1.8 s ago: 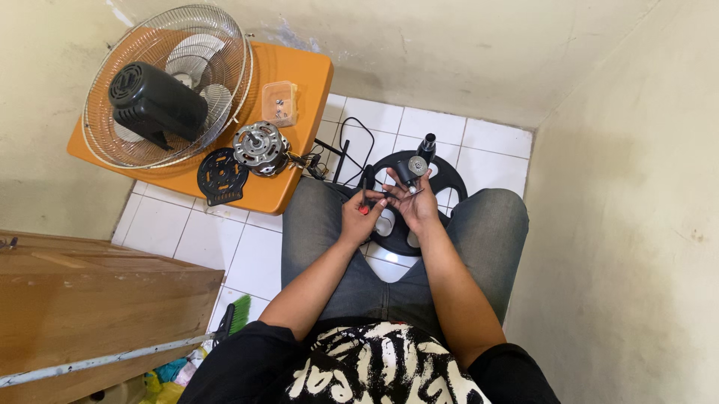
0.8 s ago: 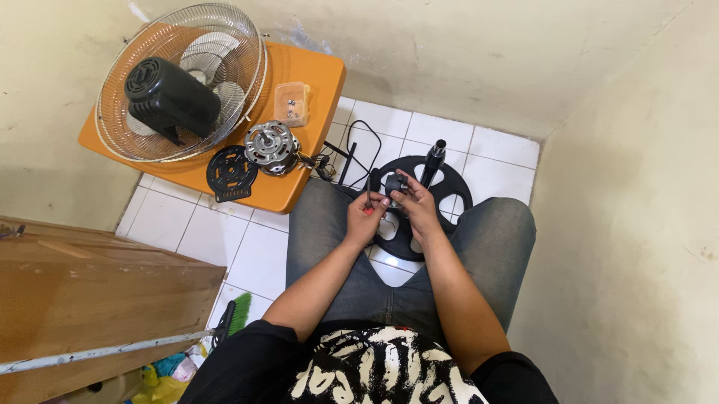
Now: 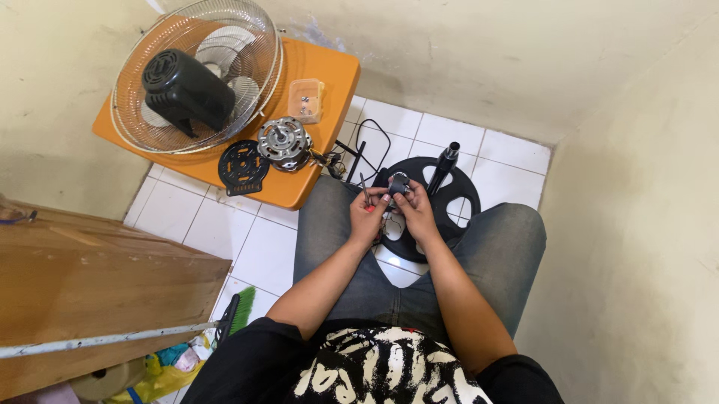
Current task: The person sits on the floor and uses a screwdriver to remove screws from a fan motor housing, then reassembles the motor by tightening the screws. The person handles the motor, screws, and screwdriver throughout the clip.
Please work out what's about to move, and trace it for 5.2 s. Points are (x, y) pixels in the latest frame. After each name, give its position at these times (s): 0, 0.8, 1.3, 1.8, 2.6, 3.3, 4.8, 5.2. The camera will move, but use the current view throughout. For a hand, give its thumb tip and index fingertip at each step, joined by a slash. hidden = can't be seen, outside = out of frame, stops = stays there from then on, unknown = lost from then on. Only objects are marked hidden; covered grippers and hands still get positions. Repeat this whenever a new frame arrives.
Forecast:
red and black screwdriver: (370, 206) (273, 213) (246, 181) (236, 168) (240, 163) (270, 158) (281, 177) (281, 178)
small black oscillation gearbox: (398, 184) (288, 191) (261, 173) (260, 166) (257, 160) (250, 167) stops
silver metal fan motor: (284, 144) (284, 144) (284, 144) (284, 144) (284, 144) (285, 139) (296, 153) (292, 152)
left hand: (388, 197)/(387, 193) (291, 200)/(281, 191) (253, 170)/(248, 170) (248, 156)/(241, 152) (253, 163)/(247, 155) (280, 167)/(267, 141) (305, 179)/(286, 142) (306, 178)/(286, 145)
right hand: (396, 195)/(400, 179) (284, 204)/(295, 175) (280, 213)/(281, 176) (288, 206)/(287, 177) (307, 177)/(313, 132) (305, 170)/(284, 139) (317, 173)/(317, 138) (299, 177)/(311, 132)

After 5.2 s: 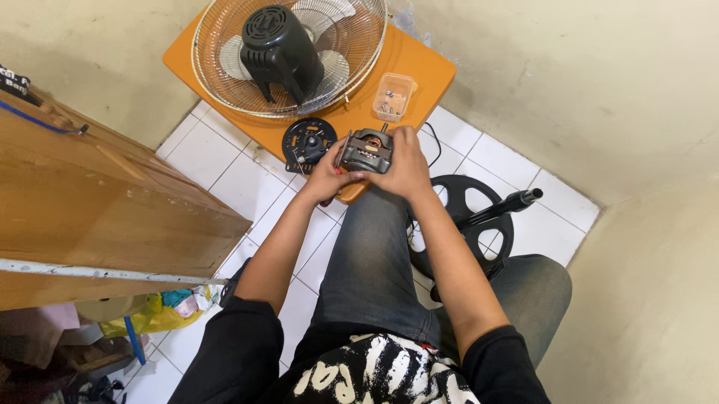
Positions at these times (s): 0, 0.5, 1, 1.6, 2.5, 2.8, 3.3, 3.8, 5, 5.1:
red and black screwdriver: (337, 169) (334, 170) (330, 168) (333, 172) (414, 237) (388, 232) (346, 256) (406, 230) (340, 237) (337, 236)
silver metal fan motor: (367, 153) (370, 155) (368, 162) (366, 166) (437, 244) (419, 242) (396, 256) (453, 238) (374, 239) (373, 237)
left hand: (363, 177)/(351, 137) (361, 181)/(351, 140) (363, 189)/(347, 141) (362, 193)/(347, 143) (420, 266)/(440, 216) (405, 278)/(407, 210) (377, 282)/(373, 224) (426, 259)/(442, 200) (363, 261)/(365, 210) (359, 259)/(360, 207)
right hand: (361, 177)/(387, 135) (369, 177)/(379, 136) (369, 185)/(384, 142) (370, 191)/(377, 143) (424, 268)/(443, 225) (416, 272)/(426, 218) (395, 281)/(406, 235) (442, 263)/(466, 222) (377, 260)/(386, 207) (374, 261)/(383, 209)

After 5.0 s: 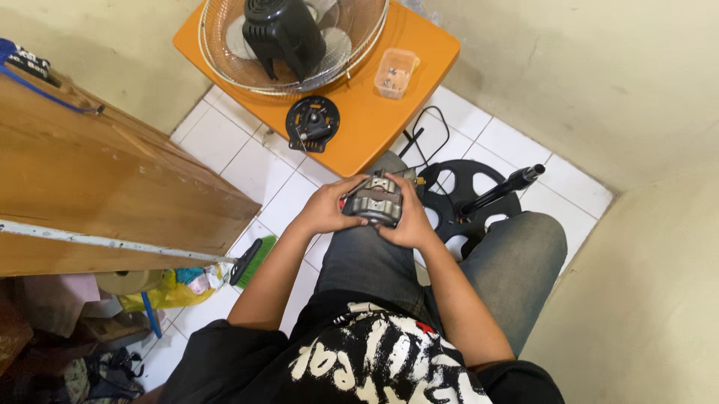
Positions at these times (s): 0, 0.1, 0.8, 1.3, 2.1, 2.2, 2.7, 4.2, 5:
red and black screwdriver: (343, 202) (340, 201) (342, 199) (338, 199) (304, 115) (305, 116) (300, 128) (336, 175) (339, 183)
small black oscillation gearbox: (315, 126) (315, 126) (315, 126) (315, 126) (315, 116) (316, 118) (324, 120) (370, 161) (376, 163)
left hand: (365, 225)/(367, 176) (361, 223)/(363, 173) (363, 220)/(362, 170) (357, 227)/(355, 166) (320, 133)/(302, 111) (320, 133)/(302, 109) (317, 125)/(317, 115) (360, 173)/(359, 146) (367, 182)/(360, 150)

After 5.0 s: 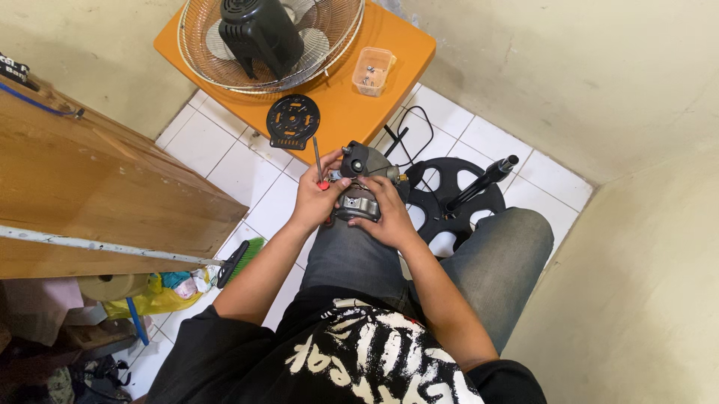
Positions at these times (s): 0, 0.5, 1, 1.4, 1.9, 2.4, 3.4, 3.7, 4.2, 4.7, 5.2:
red and black screwdriver: (322, 183) (329, 189) (335, 190) (329, 187) (323, 184) (331, 190) (326, 187) (328, 184) (311, 153) (373, 110) (345, 119)
small black oscillation gearbox: (357, 162) (345, 174) (358, 173) (346, 169) (346, 170) (356, 174) stops
clear plastic screw container: (373, 71) (373, 71) (373, 71) (373, 71) (373, 71) (373, 71) (373, 71) (373, 71) (373, 71) (375, 71) (350, 102)
left hand: (349, 181)/(342, 150) (357, 197)/(346, 163) (362, 194)/(348, 164) (354, 193)/(342, 157) (352, 194)/(345, 173) (354, 196)/(355, 178) (349, 195)/(352, 180) (350, 194)/(353, 178) (330, 151)/(335, 147) (366, 113)/(372, 100) (341, 127)/(346, 117)
right hand: (350, 226)/(361, 178) (351, 225)/(360, 178) (350, 220)/(374, 178) (351, 219)/(361, 187) (350, 220)/(365, 183) (350, 220)/(371, 173) (349, 220)/(368, 187) (349, 218)/(360, 192) stops

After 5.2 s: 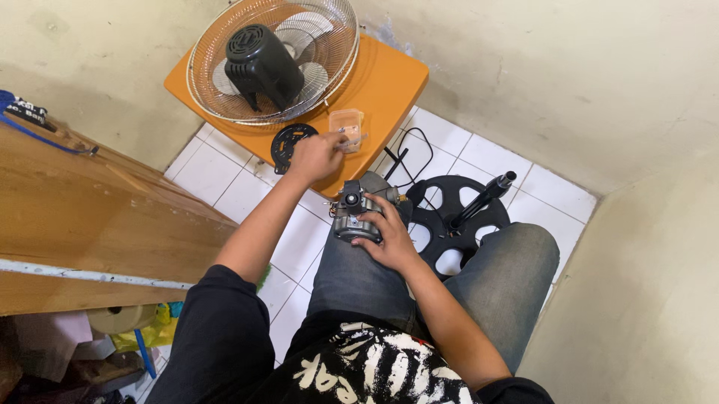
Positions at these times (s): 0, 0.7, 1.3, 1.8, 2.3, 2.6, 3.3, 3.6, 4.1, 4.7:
red and black screwdriver: (343, 145) (350, 116) (351, 116) (351, 117) (346, 112) (306, 173) (319, 235) (321, 235) (326, 236) (326, 241)
left hand: (339, 152)/(343, 142) (341, 125)/(346, 121) (341, 125)/(343, 123) (342, 126)/(345, 123) (351, 123)/(348, 118) (329, 165)/(326, 159) (342, 229)/(340, 221) (344, 228)/(342, 221) (349, 229)/(348, 220) (349, 231)/(350, 225)

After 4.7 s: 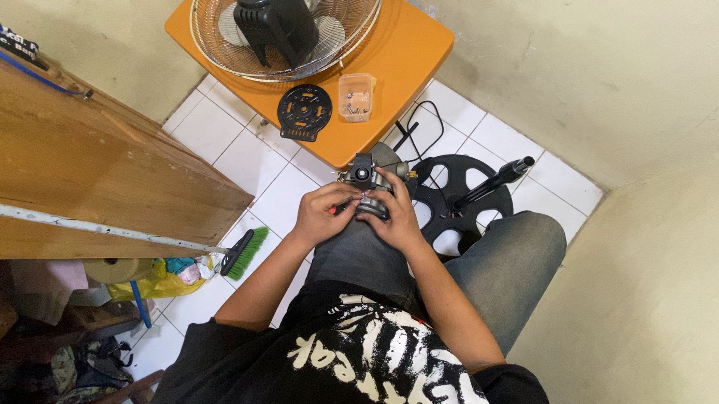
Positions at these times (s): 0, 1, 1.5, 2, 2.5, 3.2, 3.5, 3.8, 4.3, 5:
red and black screwdriver: (334, 210) (348, 212) (349, 207) (348, 206) (349, 205) (347, 202) (326, 201) (323, 187) (306, 193) (268, 198)
left hand: (358, 202)/(361, 196) (360, 210)/(359, 202) (359, 208)/(361, 199) (356, 208)/(360, 197) (356, 209)/(360, 198) (353, 206)/(356, 196) (335, 199)/(332, 182) (325, 182)/(321, 174) (303, 200)/(319, 159) (267, 206)/(293, 182)

